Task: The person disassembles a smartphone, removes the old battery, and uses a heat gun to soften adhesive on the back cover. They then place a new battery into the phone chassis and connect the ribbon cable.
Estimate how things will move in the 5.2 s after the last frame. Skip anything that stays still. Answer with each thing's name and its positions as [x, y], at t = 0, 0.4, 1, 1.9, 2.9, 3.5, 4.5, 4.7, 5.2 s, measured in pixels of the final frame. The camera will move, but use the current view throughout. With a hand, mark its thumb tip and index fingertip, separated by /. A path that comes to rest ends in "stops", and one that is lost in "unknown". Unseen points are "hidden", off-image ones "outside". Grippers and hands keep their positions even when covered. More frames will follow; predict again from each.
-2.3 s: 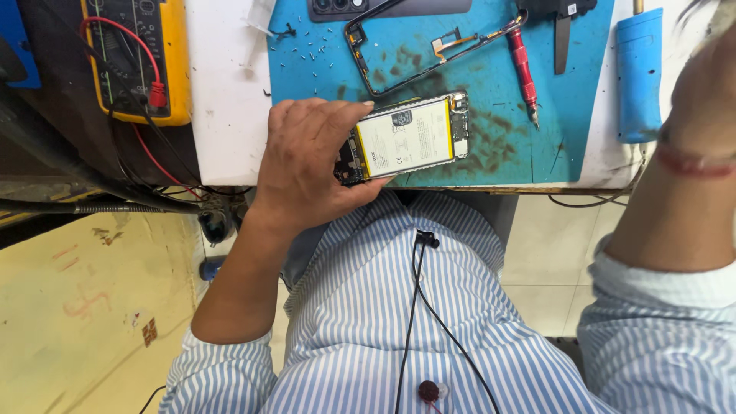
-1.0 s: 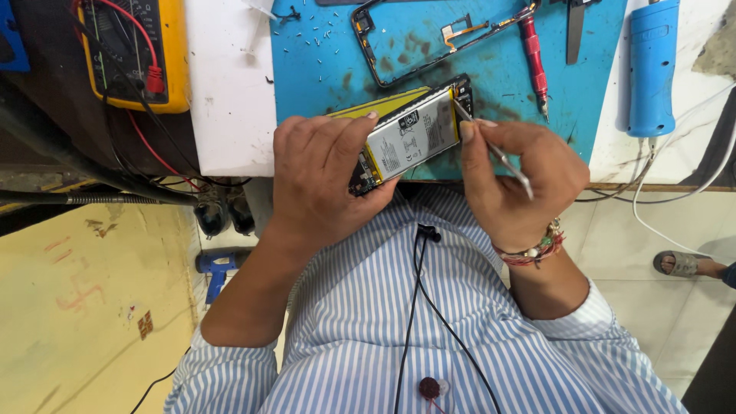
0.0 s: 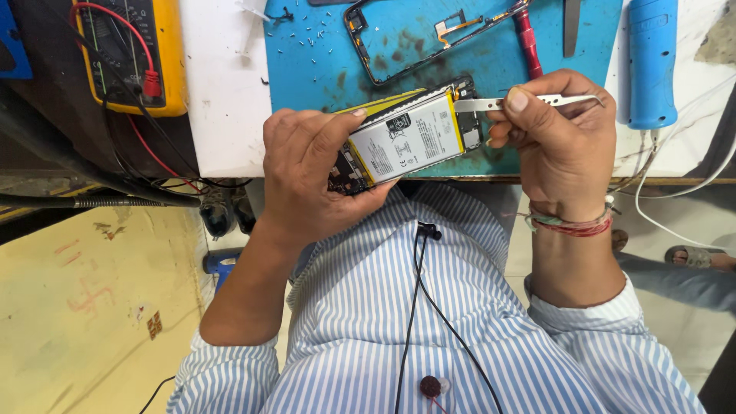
open smartphone chassis: [403, 136] [401, 139] [411, 132] [397, 125] [398, 121] [405, 109] [400, 109] [388, 110] [392, 118]
white phone battery with yellow edges: [406, 138] [405, 139] [413, 144] [657, 19] [600, 16] stops
metal tweezers: [529, 102] [539, 113] [550, 109] hidden [383, 178] [380, 169] [401, 161] [488, 124] [534, 101]
left hand: [388, 176]/[356, 116] [390, 180]/[356, 121] [391, 179]/[365, 105] [380, 171]/[348, 88] [381, 169]/[329, 94] [391, 175]/[335, 87] [389, 166]/[309, 100] [386, 159]/[296, 98] [391, 167]/[300, 92]
right hand: [519, 93]/[523, 92] [505, 107]/[518, 110] [528, 102]/[523, 107] [680, 67]/[677, 71] [383, 180]/[372, 159] [393, 175]/[379, 153] [384, 153]/[394, 141] [438, 119]/[469, 111] [480, 100]/[519, 94]

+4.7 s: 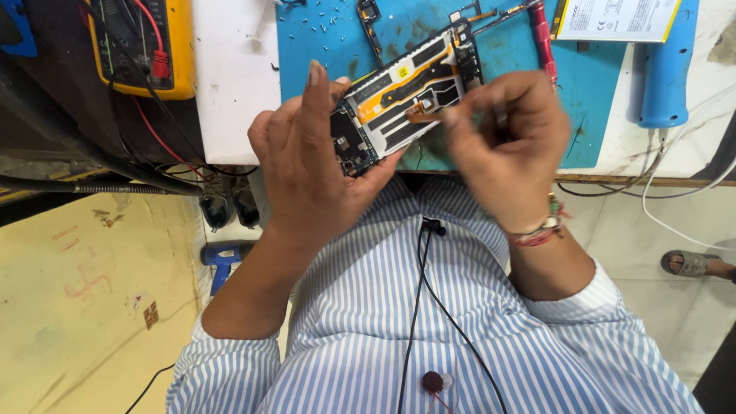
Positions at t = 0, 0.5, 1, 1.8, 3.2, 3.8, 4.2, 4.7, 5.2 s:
open smartphone chassis: [403, 98] [406, 106] [395, 103] [265, 59] [264, 45] stops
metal tweezers: [501, 117] [549, 95] [558, 84] [561, 13] [558, 44] stops
yellow-backed phone screen with ribbon cable: [393, 80] [393, 80] [393, 80] [393, 80] [373, 140] [388, 152] [491, 150] [458, 226] [434, 196]
blue rotary glue remover tool: [667, 66] [667, 66] [667, 66] [667, 66] [667, 66] [667, 66] [667, 66] [667, 66] [709, 68]
red precision screwdriver: [544, 44] [544, 44] [544, 44] [536, 25] [536, 63] stops
left hand: [396, 150]/[311, 81] [401, 159]/[315, 75] [394, 153]/[302, 65] [294, 116]/[135, 44] [324, 194]/[323, 193] [390, 168]/[403, 165] [307, 190]/[298, 93] [458, 183]/[474, 194] [451, 190]/[465, 156]
right hand: [451, 111]/[484, 103] [494, 93]/[535, 87] [501, 87]/[538, 84] [520, 62]/[543, 46] [403, 184]/[407, 104] [476, 247]/[491, 105] [535, 174]/[554, 153] [554, 164]/[606, 108] [674, 115]/[727, 73]

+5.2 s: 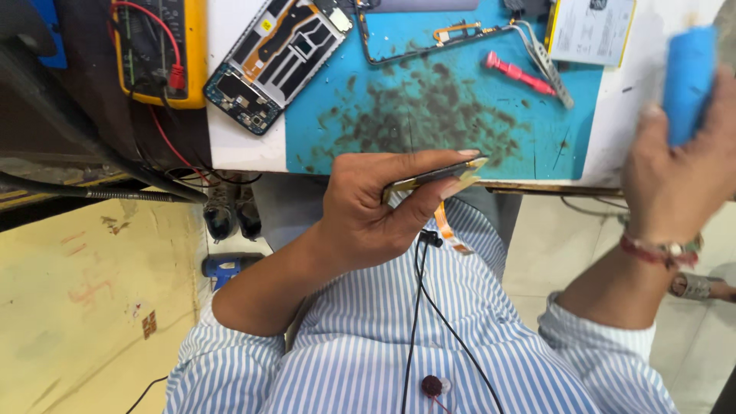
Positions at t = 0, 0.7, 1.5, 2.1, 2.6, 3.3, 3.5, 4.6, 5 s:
yellow-backed phone screen with ribbon cable: [435, 181] [397, 125] [401, 108] [399, 102] [398, 96] [399, 111] [397, 112] [394, 117] [393, 118]
blue rotary glue remover tool: [688, 85] [525, 190] [497, 192] [491, 203] [479, 210] [513, 178] [511, 179] [513, 180] [519, 177]
left hand: [449, 185]/[462, 153] [410, 120]/[416, 70] [405, 106]/[411, 52] [402, 102]/[407, 43] [406, 99]/[404, 39] [415, 100]/[415, 57] [415, 97]/[414, 57] [414, 104]/[412, 70] [412, 104]/[411, 69]
right hand: [657, 128]/[704, 90] [506, 217]/[550, 172] [469, 210]/[517, 169] [458, 221]/[508, 178] [451, 228]/[495, 183] [484, 196]/[536, 161] [483, 196]/[534, 161] [482, 194]/[536, 162] [491, 189]/[545, 160]

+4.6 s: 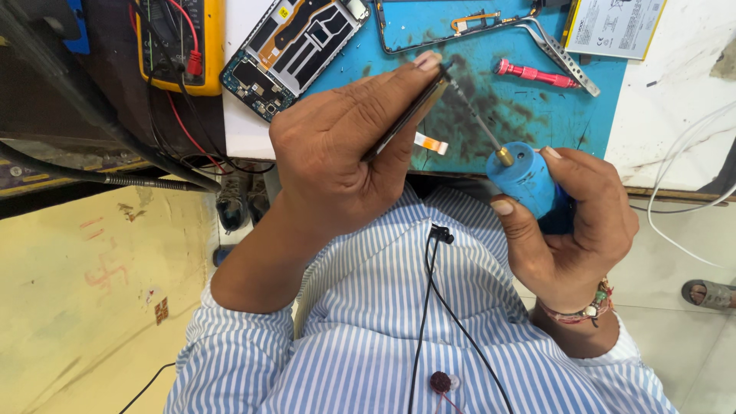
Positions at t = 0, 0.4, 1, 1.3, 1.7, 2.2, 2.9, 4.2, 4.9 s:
yellow-backed phone screen with ribbon cable: [408, 113] [407, 114] [377, 198] [379, 203] [377, 203] [373, 202] [366, 199] [369, 186] [372, 177]
blue rotary glue remover tool: [524, 181] [530, 177] [515, 177] [506, 181] [507, 182] [514, 183] [523, 182] [515, 179] [495, 195]
left hand: [427, 101]/[427, 66] [426, 101]/[426, 65] [410, 186]/[427, 170] [413, 193]/[430, 177] [410, 191]/[427, 177] [407, 187]/[424, 174] [402, 181]/[404, 182] [403, 152]/[415, 146] [400, 136]/[413, 131]
right hand: [492, 194]/[548, 162] [502, 189]/[558, 161] [494, 201]/[528, 162] [485, 205]/[516, 162] [488, 205]/[518, 166] [495, 207]/[526, 169] [501, 201]/[537, 167] [491, 198]/[531, 163] [477, 211]/[508, 177]

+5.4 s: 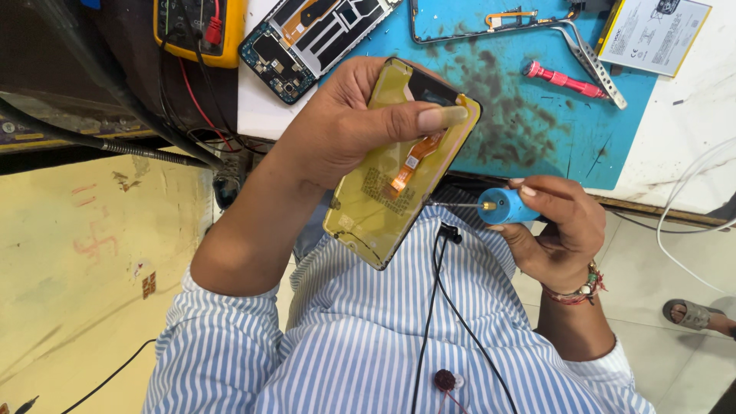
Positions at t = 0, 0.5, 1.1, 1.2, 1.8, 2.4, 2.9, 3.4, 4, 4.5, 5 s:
yellow-backed phone screen with ribbon cable: [401, 163] [398, 153] [391, 141] [390, 137] [388, 128] [399, 140] [399, 135] [398, 132] [394, 126] [397, 134] [401, 139]
blue rotary glue remover tool: [509, 206] [489, 219] [476, 228] [476, 228] [470, 240] [555, 184] [531, 197] [522, 203] [505, 213] [511, 208] [515, 206]
left hand: [432, 120]/[426, 128] [426, 105]/[426, 113] [416, 81]/[429, 88] [414, 75]/[426, 89] [409, 64]/[421, 79] [434, 95]/[439, 95] [431, 90]/[436, 91] [426, 85]/[432, 92] [421, 73]/[423, 87] [420, 71]/[429, 80] [421, 74]/[429, 89]
right hand: [489, 220]/[521, 190] [474, 231]/[500, 200] [463, 242]/[484, 212] [461, 243]/[482, 214] [461, 247]/[479, 222] [526, 189]/[572, 168] [514, 200]/[548, 184] [504, 209]/[536, 191] [493, 220]/[518, 200] [493, 216]/[526, 195] [495, 214]/[531, 193]

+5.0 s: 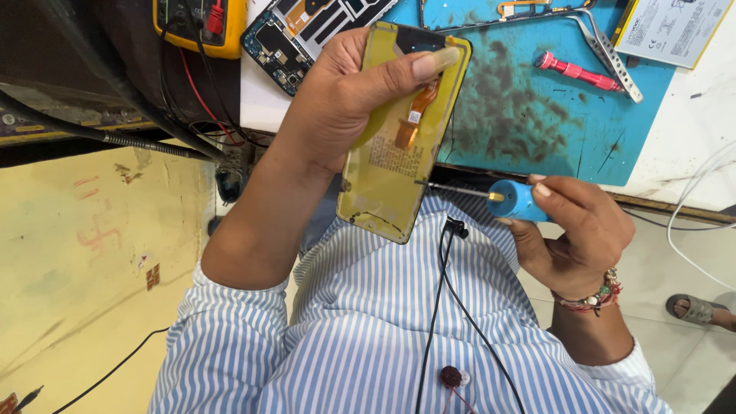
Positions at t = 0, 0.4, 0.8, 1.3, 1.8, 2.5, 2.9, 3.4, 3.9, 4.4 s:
yellow-backed phone screen with ribbon cable: [404, 132] [403, 138] [402, 134] [399, 132] [397, 126] [381, 99] [400, 83] [415, 73] [398, 59] [391, 62]
blue rotary glue remover tool: [521, 201] [530, 197] [524, 206] [518, 213] [513, 216] [514, 221] [534, 216] [507, 184] [531, 189] [526, 190]
left hand: [426, 64]/[433, 80] [430, 69]/[434, 84] [427, 62]/[442, 70] [420, 61]/[439, 65] [415, 55]/[435, 61] [388, 18]/[396, 23] outside/[390, 13] [371, 48]/[449, 15] [305, 41]/[381, 42] [301, 42]/[390, 29]
right hand: [500, 209]/[538, 188] [509, 206]/[548, 185] [505, 211]/[542, 190] [502, 219]/[533, 202] [500, 225]/[529, 205] [502, 226]/[529, 210] [529, 242]/[546, 187] [522, 197]/[512, 154] [501, 202]/[547, 176] [497, 202]/[542, 180]

